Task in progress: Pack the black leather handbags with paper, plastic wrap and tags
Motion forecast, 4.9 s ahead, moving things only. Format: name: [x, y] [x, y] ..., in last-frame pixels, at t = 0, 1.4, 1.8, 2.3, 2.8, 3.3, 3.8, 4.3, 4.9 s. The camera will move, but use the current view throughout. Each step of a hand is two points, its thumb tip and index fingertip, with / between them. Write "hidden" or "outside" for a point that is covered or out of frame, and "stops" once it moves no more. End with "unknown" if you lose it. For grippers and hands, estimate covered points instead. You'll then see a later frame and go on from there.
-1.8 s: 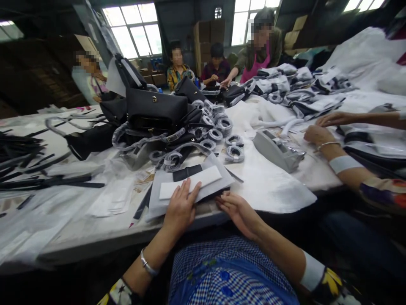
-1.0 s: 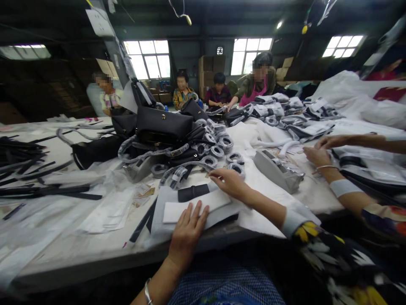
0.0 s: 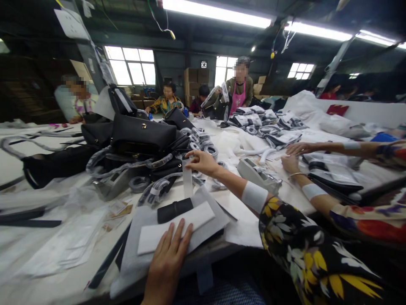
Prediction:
translucent plastic wrap strip: [188, 180] [200, 217] [196, 211] [206, 230] [206, 227] [205, 221] [205, 222] [204, 224] [209, 251]
left hand: [175, 249]/[191, 228] [198, 243]/[196, 220] [193, 239]/[199, 222] [191, 238]/[199, 222] [190, 240]/[200, 222] [195, 244]/[199, 221] [200, 240]/[198, 222] [194, 238]/[198, 221] [194, 237]/[198, 220]
right hand: [186, 169]/[186, 162] [216, 257]/[204, 253] [202, 223]/[191, 217] [192, 208]/[194, 205] [196, 206]/[193, 202] [212, 244]/[217, 233] [215, 247]/[218, 241] [210, 256]/[203, 254] [222, 296]/[216, 291]

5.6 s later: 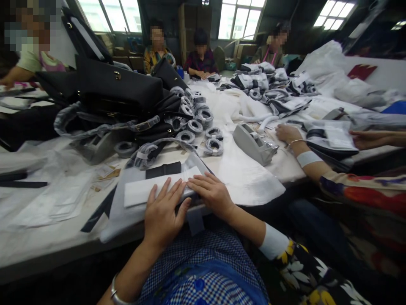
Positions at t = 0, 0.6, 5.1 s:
right hand: [198, 190]/[187, 185] [210, 215]/[195, 208] [273, 129]/[271, 133]

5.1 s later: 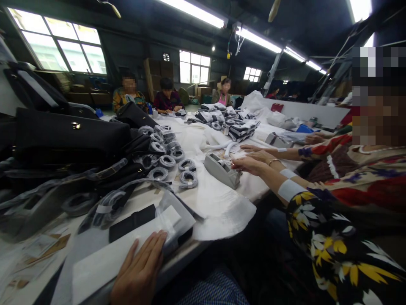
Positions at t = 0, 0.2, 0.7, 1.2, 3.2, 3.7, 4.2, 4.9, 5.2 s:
translucent plastic wrap strip: [166, 225] [168, 224] [169, 222] [167, 223] hidden hidden [156, 236] [159, 223] [159, 228]
piece of clear tape: [231, 161] [239, 166] [243, 181] [246, 194] hidden hidden hidden [158, 226] hidden
right hand: [232, 158]/[231, 161] [240, 160]/[243, 164] [244, 178]/[246, 182] [253, 196]/[246, 197] unknown

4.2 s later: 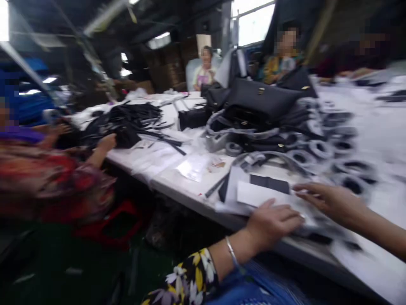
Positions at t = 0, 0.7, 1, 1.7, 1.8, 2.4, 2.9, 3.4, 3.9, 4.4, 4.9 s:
black handbag wrapped in white paper: [270, 197] [273, 199] [280, 201] [278, 198] [280, 197] [279, 200] [279, 192] [279, 191] [277, 186] [275, 183] [276, 181]
translucent plastic wrap strip: [306, 216] [312, 209] [317, 213] [317, 213] [317, 213] [318, 218] [317, 202] [319, 201] [318, 192] [316, 184] [314, 181]
translucent plastic wrap strip: hidden hidden hidden hidden hidden hidden hidden hidden hidden [307, 295] [266, 226]
left hand: [294, 228]/[301, 223] [250, 211]/[267, 203] [246, 208]/[261, 204] [250, 212]/[261, 205] [248, 210]/[261, 205] [244, 206]/[262, 205] [243, 207]/[260, 201] [251, 208]/[260, 197] [253, 202]/[262, 190] [253, 199]/[260, 185] [252, 198]/[258, 185]

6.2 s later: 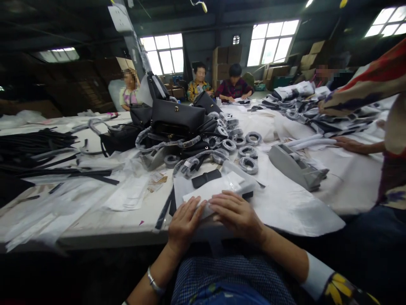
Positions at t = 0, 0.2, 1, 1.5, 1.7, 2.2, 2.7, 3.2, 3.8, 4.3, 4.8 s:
black handbag wrapped in white paper: [209, 188] [210, 190] [203, 191] [201, 193] [203, 194] [204, 195] [208, 195] [209, 190] stops
translucent plastic wrap strip: [216, 244] [216, 244] [211, 234] [192, 171] [185, 165] [180, 172] [178, 167] [195, 196] [204, 208] [206, 211] [203, 204]
left hand: [199, 214]/[204, 202] [201, 215]/[203, 200] [195, 212]/[203, 202] [193, 216]/[203, 206] [195, 221]/[206, 209] [198, 222]/[208, 210] [199, 219]/[208, 208] [200, 217]/[205, 208] [197, 214]/[199, 206] [200, 216]/[205, 206] [204, 219]/[206, 205]
right hand: [216, 219]/[208, 208] [211, 207]/[205, 197] [196, 171]/[200, 171] [193, 171]/[195, 172] [187, 170]/[190, 169] [173, 163]/[177, 163] [168, 152]/[172, 154] [204, 202]/[193, 204] [214, 224]/[203, 224] [213, 221]/[208, 212] [211, 210]/[207, 211]

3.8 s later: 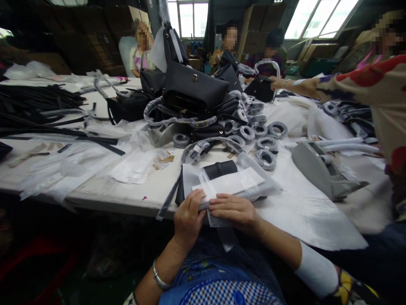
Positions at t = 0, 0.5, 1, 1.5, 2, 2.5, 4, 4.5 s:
translucent plastic wrap strip: [213, 199] [215, 203] [212, 194] [206, 181] [199, 183] [200, 184] [220, 236] [210, 192]
left hand: [204, 203]/[207, 195] [206, 205]/[214, 197] [210, 209]/[214, 196] [206, 205]/[215, 198] [205, 205]/[214, 198] [206, 204]/[214, 198] [208, 205]/[217, 198] [202, 205]/[209, 197]
right hand: [222, 218]/[210, 216] [222, 216]/[218, 205] [219, 202]/[215, 202] [214, 187]/[207, 181] [201, 182]/[198, 179] [198, 183]/[194, 174] [230, 241]/[216, 239] [214, 189]/[211, 192]

